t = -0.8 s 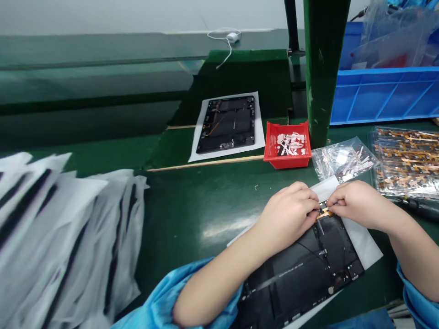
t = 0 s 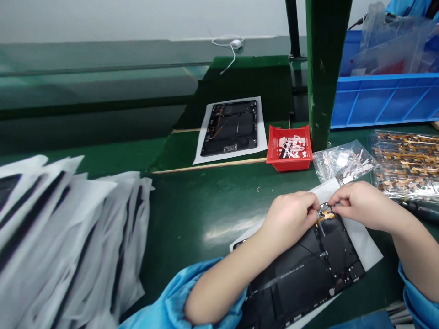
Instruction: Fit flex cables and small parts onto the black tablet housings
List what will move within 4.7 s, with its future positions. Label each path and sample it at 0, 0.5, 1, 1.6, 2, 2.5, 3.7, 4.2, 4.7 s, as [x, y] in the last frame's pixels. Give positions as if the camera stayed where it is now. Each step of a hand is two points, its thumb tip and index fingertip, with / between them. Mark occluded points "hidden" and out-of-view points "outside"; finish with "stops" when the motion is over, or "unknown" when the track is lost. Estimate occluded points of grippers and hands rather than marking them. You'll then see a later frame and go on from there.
black tablet housing: [302, 272] [301, 268] [316, 273] [323, 278] [324, 279] [324, 282] [323, 283] [316, 277] [306, 273]
orange flex cable: [326, 217] [325, 218] [326, 222] [329, 226] [328, 227] [328, 228] [327, 232] [322, 227] [298, 236]
left hand: [310, 209]/[314, 214] [307, 210]/[319, 214] [322, 220]/[328, 217] [324, 218]/[330, 221] [326, 222]/[329, 221] [324, 222]/[326, 220] [323, 226]/[320, 231] [312, 219]/[317, 210] [305, 212]/[307, 224]
right hand: [337, 208]/[333, 213] [335, 208]/[334, 216] [335, 217]/[330, 225] [337, 224]/[329, 231] [335, 224]/[325, 229] [334, 224]/[331, 231] [333, 229]/[327, 235] [334, 218]/[320, 223] [328, 209]/[315, 199]

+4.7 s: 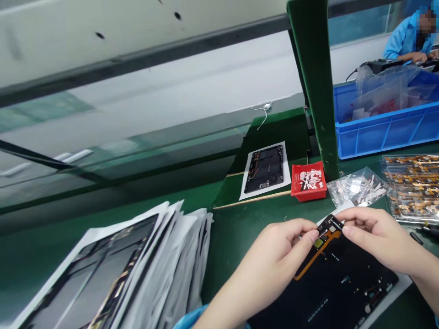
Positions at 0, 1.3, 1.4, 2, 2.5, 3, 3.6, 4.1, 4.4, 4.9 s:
black tablet housing: [326, 288] [353, 275] [353, 275] [352, 274] [351, 272] [353, 269] stops
left hand: [320, 233]/[324, 244] [312, 237]/[320, 225] [312, 237]/[321, 227] [312, 225]/[321, 215] [312, 222]/[324, 208] [310, 217]/[325, 207] [315, 220]/[327, 216] [318, 218]/[327, 213] [310, 226]/[321, 225] [318, 232]/[330, 209]
right hand: [339, 230]/[330, 223] [372, 217]/[370, 209] [372, 217]/[370, 210] [368, 214]/[366, 210] [365, 209]/[358, 206] [359, 205]/[351, 200] [357, 205]/[350, 203] [357, 204]/[350, 202] stops

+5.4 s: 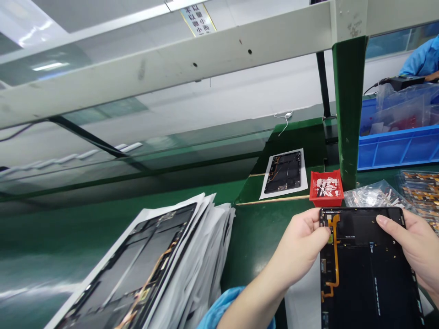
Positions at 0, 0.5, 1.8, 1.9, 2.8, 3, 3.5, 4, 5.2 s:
orange flex cable: [336, 257] [335, 258] [333, 257] [333, 257] [331, 257] [332, 257] [335, 251] [336, 250] [333, 248]
left hand: [336, 234]/[350, 219] [334, 229]/[341, 234] [334, 218]/[343, 223] [333, 217]/[343, 222] [336, 216]/[337, 221] [340, 219]/[343, 215] [344, 229]/[341, 202] [344, 231]/[344, 201] [336, 218]/[332, 199]

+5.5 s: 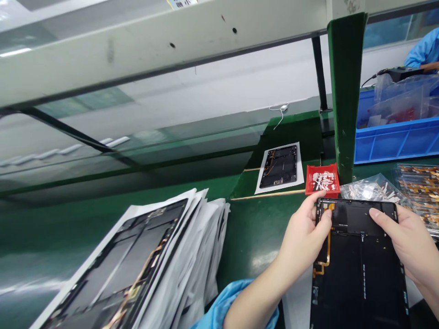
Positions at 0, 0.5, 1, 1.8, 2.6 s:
orange flex cable: [329, 243] [332, 238] [332, 236] [334, 231] [335, 230]
left hand: [334, 213]/[328, 192] [338, 219]/[328, 189] [340, 227]/[329, 190] [337, 228]/[329, 187] [331, 231]/[330, 194]
right hand: [369, 207]/[363, 202] [372, 204]/[367, 197] [374, 203]/[368, 197] [375, 202]/[370, 197] [376, 201]/[374, 190]

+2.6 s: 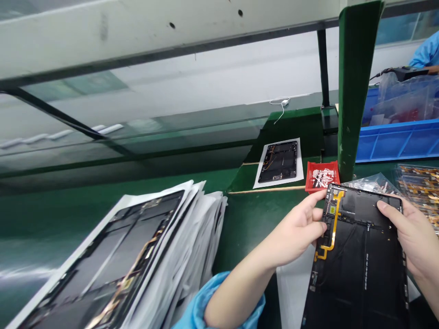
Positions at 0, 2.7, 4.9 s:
black tablet housing: [358, 261] [332, 256] [325, 276]
left hand: [332, 228]/[331, 191] [313, 226]/[317, 228] [309, 234]/[312, 236]
right hand: [378, 199]/[375, 189] [363, 234]/[371, 235] outside

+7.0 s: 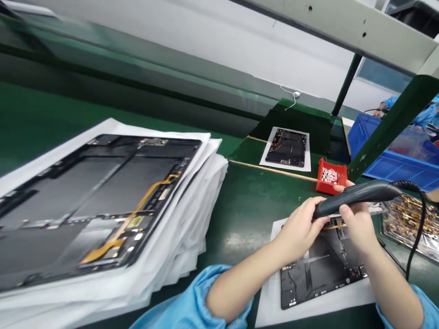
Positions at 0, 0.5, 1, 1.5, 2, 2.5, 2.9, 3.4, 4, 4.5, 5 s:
black electric screwdriver: [357, 196] [355, 194] [356, 194] [359, 194] [360, 195] [360, 195] [360, 195] [372, 191] [378, 174] [373, 188] [356, 187]
left hand: [325, 218]/[329, 203] [294, 206]/[296, 210] [301, 211]/[304, 207] [310, 216]/[313, 211] [310, 213]/[314, 215] [310, 214]/[313, 215] [310, 214]/[313, 216] [317, 218]/[321, 220] [319, 214]/[321, 206] [311, 219]/[314, 226] [311, 221]/[312, 226]
right hand: [339, 207]/[340, 190] [337, 196]/[337, 190] [336, 195]/[336, 189] [347, 195]/[345, 190] [348, 196]/[347, 190] [348, 196]/[346, 191] [346, 197]/[345, 192] [385, 191]/[368, 172] [393, 167]/[367, 160] [381, 188]/[364, 177] [360, 189]/[349, 179]

